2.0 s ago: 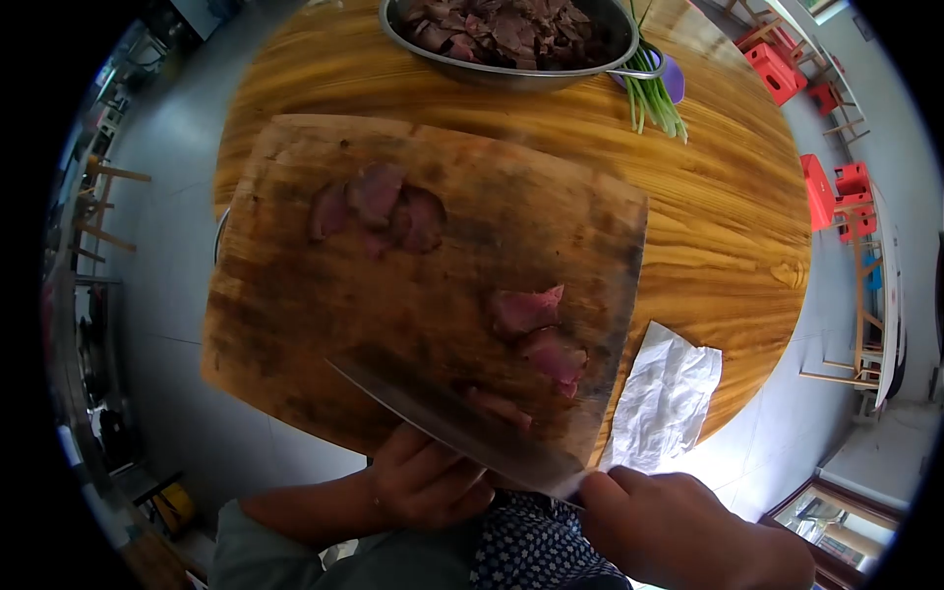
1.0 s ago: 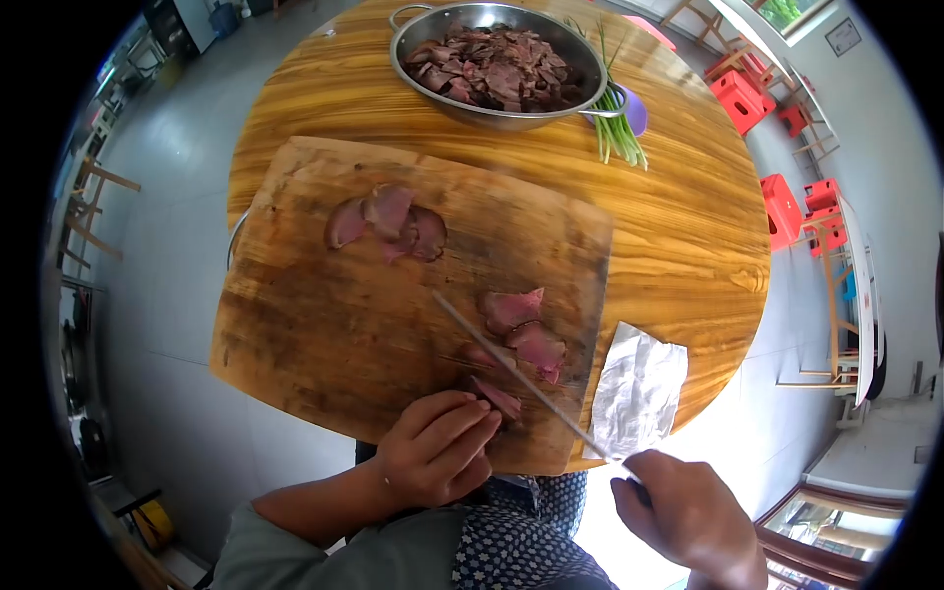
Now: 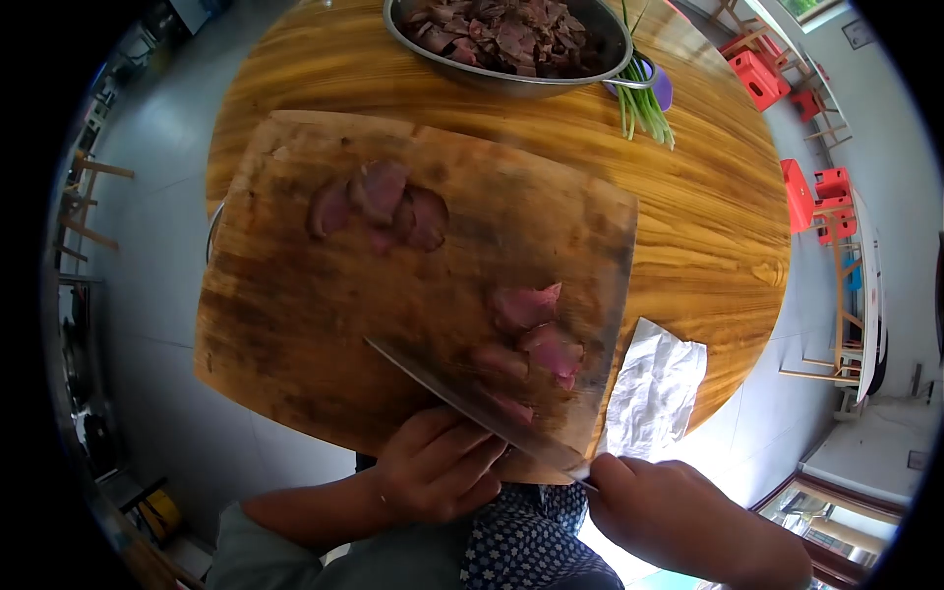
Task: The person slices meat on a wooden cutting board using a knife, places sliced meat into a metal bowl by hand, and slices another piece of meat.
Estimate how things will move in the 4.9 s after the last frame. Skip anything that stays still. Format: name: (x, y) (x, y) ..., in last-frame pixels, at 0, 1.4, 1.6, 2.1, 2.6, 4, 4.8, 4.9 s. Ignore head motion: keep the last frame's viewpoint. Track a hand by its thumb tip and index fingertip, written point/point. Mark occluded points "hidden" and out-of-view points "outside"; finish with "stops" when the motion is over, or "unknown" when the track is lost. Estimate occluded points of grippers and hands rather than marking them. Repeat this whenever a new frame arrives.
steel cleaver: (484, 413) (534, 437) (506, 446) (511, 446) (513, 459) (432, 357) (499, 450) (492, 453)
dark chunk of cured meat: (506, 409) (507, 433) (507, 420) (499, 409) (503, 411) (504, 440) (503, 419) (503, 415)
left hand: (488, 464)/(499, 430) (479, 459)/(503, 440) (481, 461)/(500, 441) (489, 464)/(493, 437) (490, 470)/(490, 447) (485, 463)/(503, 440) (484, 460)/(497, 441) (486, 462)/(495, 441)
right hand: (586, 504)/(605, 486) (614, 523)/(637, 515) (599, 535)/(621, 523) (634, 532)/(627, 513) (610, 543)/(616, 534) (527, 431)/(534, 390) (603, 544)/(616, 529) (598, 540)/(610, 528)

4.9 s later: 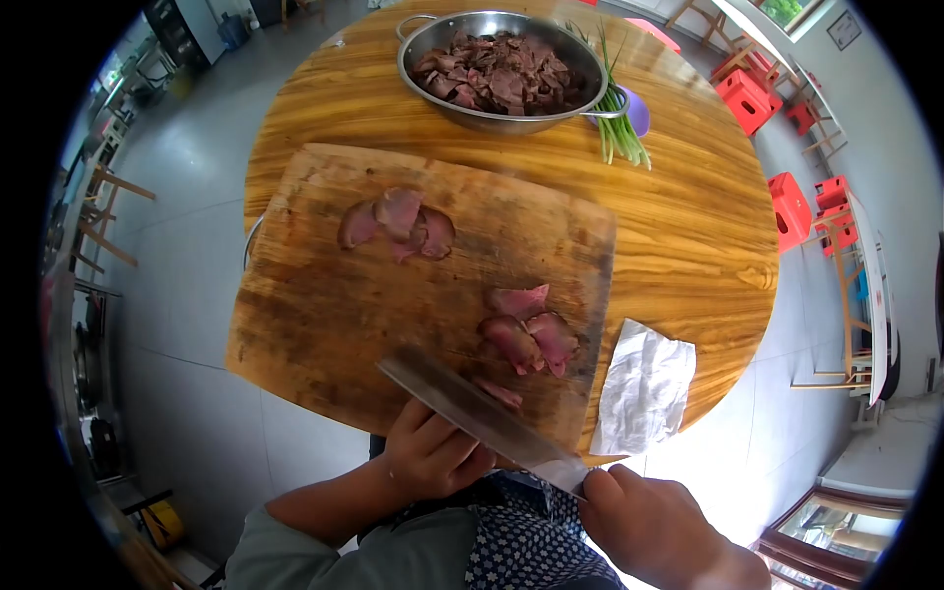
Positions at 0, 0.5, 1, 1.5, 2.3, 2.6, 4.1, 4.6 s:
steel cleaver: (487, 420) (496, 413) (490, 422) (507, 424) (421, 335) (537, 285) (510, 439) (519, 440)
right hand: (585, 506)/(596, 494) (597, 493)/(604, 479) (593, 487)/(599, 475) (607, 486)/(606, 471) (525, 409)/(525, 371) (590, 408)/(595, 392) (603, 498)/(607, 484) (613, 498)/(609, 482)

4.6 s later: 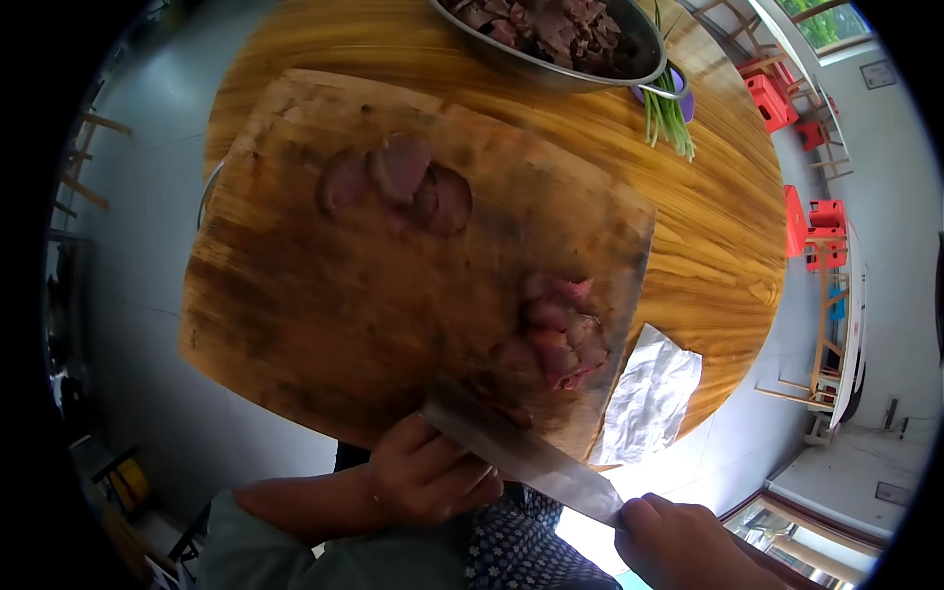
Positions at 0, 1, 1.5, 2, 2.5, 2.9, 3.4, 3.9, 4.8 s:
steel cleaver: (527, 459) (682, 360) (571, 440) (531, 437) (606, 339) (640, 418) (652, 421) (656, 418) (657, 412)
dark chunk of cured meat: (501, 409) (490, 434) (479, 429) (486, 430) (480, 430) (468, 426) stops
handful of pink meat slices: (559, 330) (559, 330) (559, 330) (559, 330) (559, 330) (554, 339) (565, 369) (569, 360) (565, 345)
left hand: (495, 468)/(501, 439) (493, 487)/(503, 478) (488, 490)/(480, 477) (484, 490)/(476, 477) (479, 505)/(471, 487) (511, 357)/(515, 323) (523, 389)/(535, 372) (551, 371)/(568, 338) (564, 363)/(588, 317)
right hand: (625, 529)/(623, 513) (645, 472)/(637, 451) (623, 523)/(634, 513) (629, 508)/(642, 498) (618, 454)/(617, 434) (603, 500)/(606, 499) (602, 497)/(601, 493) (601, 495)/(601, 484) (606, 492)/(604, 481)

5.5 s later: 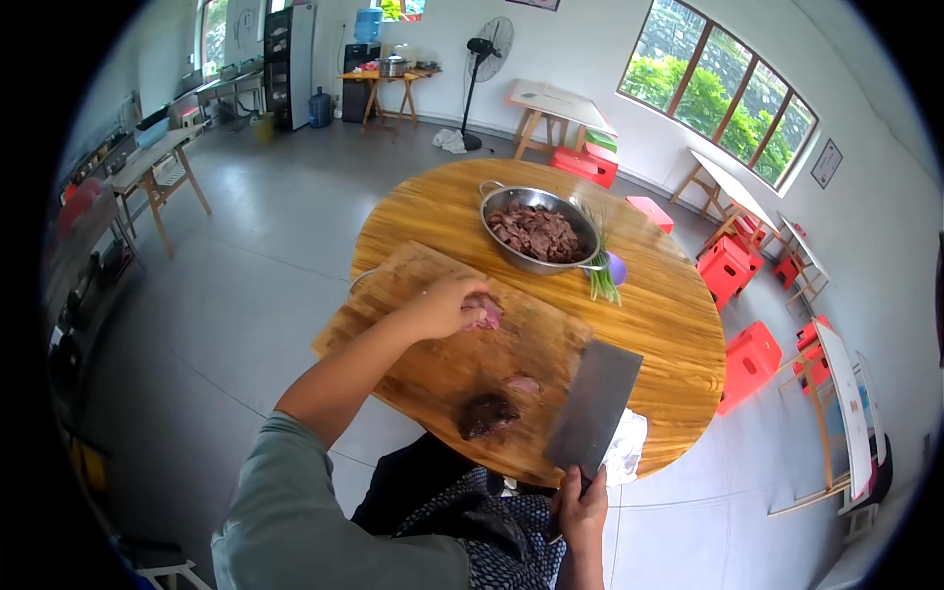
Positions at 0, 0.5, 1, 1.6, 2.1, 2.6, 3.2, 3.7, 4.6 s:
thin brown-edged meat slice: (441, 299) (441, 299) (444, 297) (447, 296) (461, 262) (499, 243) (452, 216) (424, 228) (428, 252)
small pink meat slice: (522, 383) (524, 387) (479, 272) hidden hidden hidden hidden hidden hidden
left hand: (484, 315)/(482, 291) (525, 387)/(523, 379) (489, 274)/(485, 272) (446, 294)/(441, 285) (462, 259)/(463, 256) (478, 227)/(491, 221) (456, 215)/(457, 195) (438, 245)/(431, 204) (442, 275)/(436, 230)

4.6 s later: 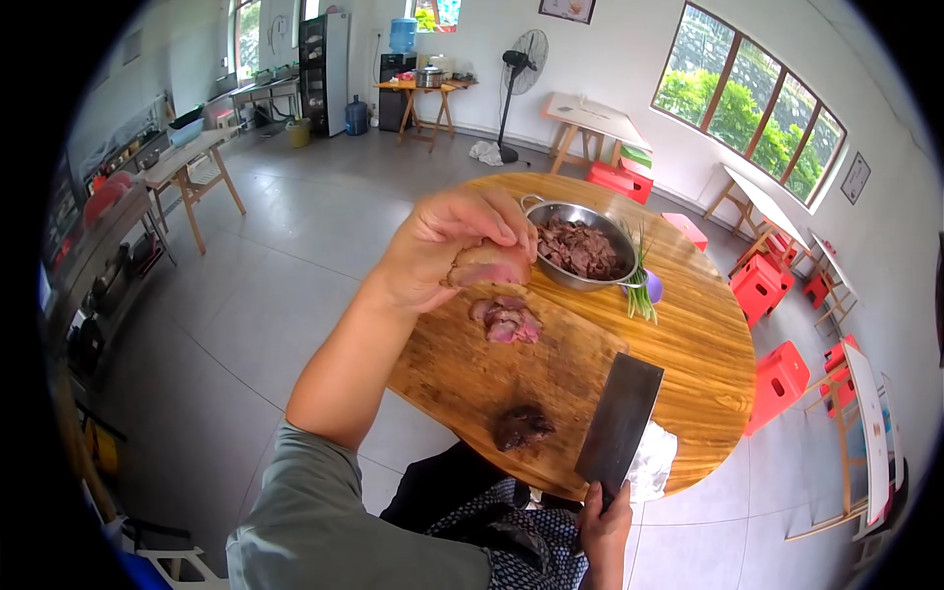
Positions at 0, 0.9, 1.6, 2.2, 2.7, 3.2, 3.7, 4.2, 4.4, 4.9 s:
steel cleaver: (619, 425) (618, 423) (619, 424) (620, 425) (611, 421) (599, 420) (597, 420) (602, 419) (596, 412) (549, 423)
thin brown-edged meat slice: (488, 265) (469, 245) (474, 246) (487, 303) (479, 310) stops
left hand: (501, 288)/(498, 245) (471, 261)/(480, 223) (479, 246)/(481, 222) (488, 299)/(493, 293) (502, 359)/(507, 348) (531, 445)/(538, 426) (539, 444)/(543, 429) (539, 449)/(541, 427) (537, 451)/(544, 426) (530, 449)/(540, 427)

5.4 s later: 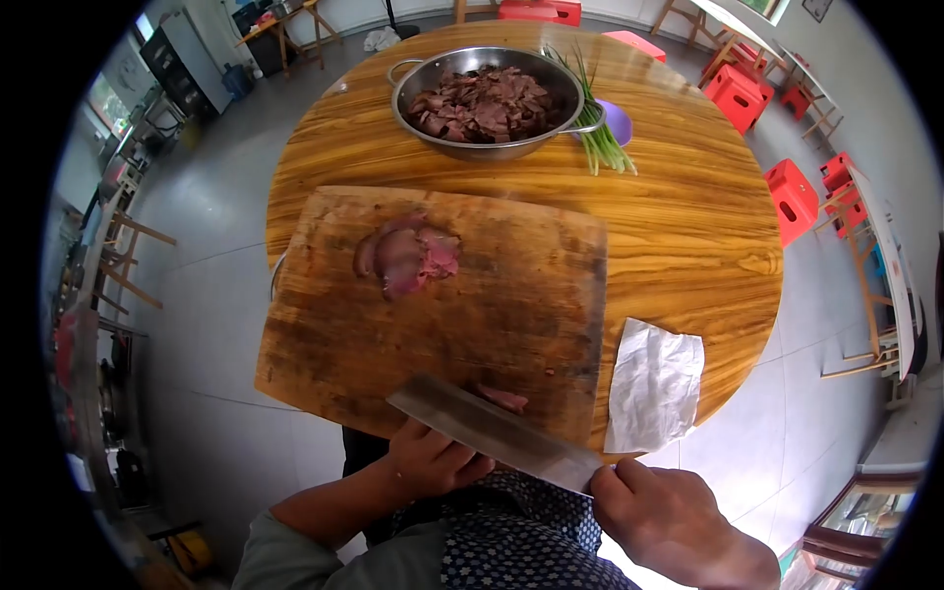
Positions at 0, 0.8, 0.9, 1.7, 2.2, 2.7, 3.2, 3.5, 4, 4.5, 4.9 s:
steel cleaver: (499, 435) (519, 436) (503, 428) (484, 407) (480, 416) (502, 423) (484, 405) (480, 408) (490, 310) (497, 428) (500, 433)
pointed pink meat slice: hidden hidden hidden hidden hidden hidden (499, 384) (497, 383) (515, 363) (534, 341) (534, 341)
right hand: (603, 505)/(611, 493) (629, 502)/(635, 489) (607, 488)/(612, 475) (587, 464)/(594, 454) (581, 465)/(587, 453) (599, 477)/(609, 465) (586, 466)/(592, 451) (588, 464)/(588, 444) (565, 406)/(587, 396) (594, 499)/(607, 488) (602, 502)/(612, 492)

